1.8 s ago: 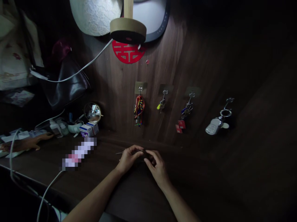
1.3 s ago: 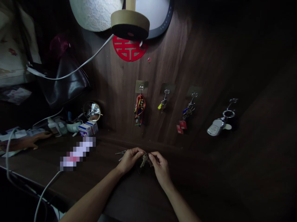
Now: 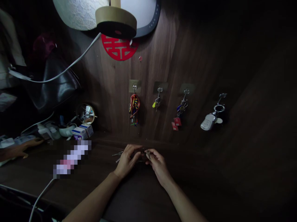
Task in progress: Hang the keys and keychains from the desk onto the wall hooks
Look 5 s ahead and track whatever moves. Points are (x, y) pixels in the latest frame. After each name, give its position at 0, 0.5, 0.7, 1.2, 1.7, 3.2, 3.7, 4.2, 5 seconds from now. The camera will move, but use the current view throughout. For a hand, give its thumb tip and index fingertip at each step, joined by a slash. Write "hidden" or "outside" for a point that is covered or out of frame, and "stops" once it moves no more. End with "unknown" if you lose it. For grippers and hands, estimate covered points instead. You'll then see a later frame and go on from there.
small bunch of dark brass keys: (145, 155) (145, 156) (143, 155) (142, 156) (141, 158) (143, 158) (143, 156) (160, 110) (158, 106)
left hand: (140, 153)/(142, 149) (141, 153)/(141, 154) (140, 150)/(139, 153) (141, 153)/(140, 155) (141, 154)/(140, 156) (140, 156)/(141, 155) (139, 154)/(139, 154) (136, 152)/(138, 151) (136, 151)/(137, 150)
right hand: (148, 153)/(145, 152) (147, 154)/(145, 153) (149, 152)/(147, 151) (144, 157)/(144, 156) (144, 160)/(143, 159) (146, 155)/(145, 159) (146, 153)/(146, 156) (163, 104)/(162, 107) (161, 105)/(161, 104)

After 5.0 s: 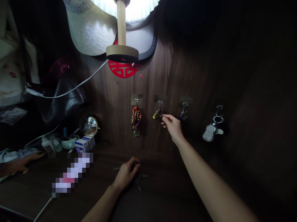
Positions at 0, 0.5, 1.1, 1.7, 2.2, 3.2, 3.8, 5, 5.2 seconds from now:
small bunch of silver keys: (117, 168) (117, 168) (117, 168) (126, 169) (140, 170) (142, 168) (141, 166) stops
left hand: (138, 165)/(140, 164) (129, 157)/(130, 155) (121, 159)/(122, 159) (128, 162)/(128, 164) (140, 162)/(137, 165) (141, 162)/(140, 160) (141, 163)/(141, 160) (140, 161)/(141, 160) (139, 161)/(140, 159)
right hand: (162, 117)/(161, 116) (159, 155)/(158, 154) (156, 169)/(153, 169) (152, 169)/(149, 170) (146, 168)/(143, 166) (146, 166)/(146, 165) (145, 165)/(145, 166) (149, 162)/(147, 162) (149, 161)/(147, 162)

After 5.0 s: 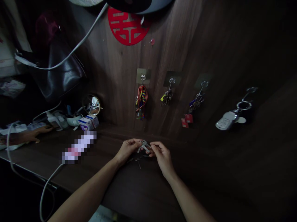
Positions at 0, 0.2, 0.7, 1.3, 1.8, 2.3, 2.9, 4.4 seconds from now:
small bunch of silver keys: (144, 146) (144, 146) (142, 147) (146, 152) (145, 151) (156, 145) (174, 104) (169, 99)
left hand: (142, 143)/(143, 142) (141, 143)/(143, 141) (142, 143)/(141, 140) (146, 149)/(145, 148) (145, 148)/(145, 147) (138, 139)/(138, 139) (136, 139)/(136, 139) (135, 139)/(135, 139)
right hand: (152, 145)/(150, 145) (153, 144)/(150, 144) (150, 148)/(149, 148) (153, 145)/(153, 147) (149, 151)/(147, 151) (157, 143)/(158, 144) (177, 95)/(176, 97) (152, 145)/(150, 145)

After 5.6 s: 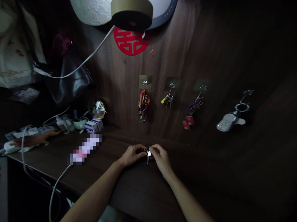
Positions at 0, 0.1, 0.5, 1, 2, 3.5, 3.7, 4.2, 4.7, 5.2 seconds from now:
larger bunch of silver keys: (148, 154) (149, 154) (145, 152) (146, 148) (149, 149) (149, 147) (151, 148) (159, 141) (172, 107) (167, 100)
left hand: (147, 154)/(148, 151) (146, 151)/(148, 152) (146, 146)/(145, 152) (146, 146)/(147, 151) (146, 145)/(146, 151) (145, 145)/(148, 144) (146, 146)/(148, 145) (146, 147)/(147, 148) stops
right hand: (149, 147)/(150, 150) (150, 147)/(150, 150) (151, 146)/(150, 149) (149, 149)/(148, 146) (155, 143)/(153, 145) (154, 145)/(153, 147) (156, 143)/(155, 145) (162, 136)/(161, 138) (177, 98)/(177, 101) (172, 94)/(173, 94)

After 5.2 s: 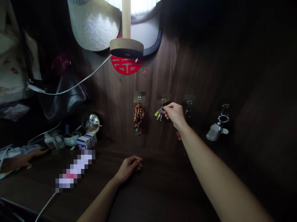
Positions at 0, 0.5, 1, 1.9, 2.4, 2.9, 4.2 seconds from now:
multicolored braided cord keychain: (138, 118) (138, 118) (138, 118) (138, 118) (138, 118) (139, 113) (128, 114)
left hand: (142, 160)/(142, 162) (142, 159)/(142, 161) (141, 160)/(142, 161) (128, 155)/(127, 129) (129, 145)/(127, 127) (144, 114)/(136, 109) (139, 109)/(138, 111)
right hand: (164, 109)/(165, 109) (163, 110)/(165, 112) (159, 126)/(162, 130) (220, 163)/(211, 138) (203, 155)/(197, 139) (157, 174)/(154, 177) (146, 107)/(139, 98)

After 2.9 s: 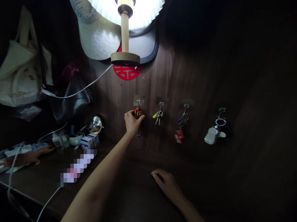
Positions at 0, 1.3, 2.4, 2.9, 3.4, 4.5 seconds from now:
keys with yellow tag: (157, 115) (157, 115) (157, 115) (159, 114) (159, 114) (125, 163)
multicolored braided cord keychain: (138, 115) (129, 117) (107, 156) stops
left hand: (143, 116)/(135, 112) (137, 112)/(136, 114) (131, 138)/(134, 129) (168, 115)/(166, 117) (169, 116)/(166, 117) (126, 167)/(129, 156)
right hand: (153, 175)/(150, 178) (144, 110)/(138, 102) (165, 121)/(164, 113) (170, 124)/(162, 119) (172, 112)/(163, 105) (197, 129)/(191, 121)

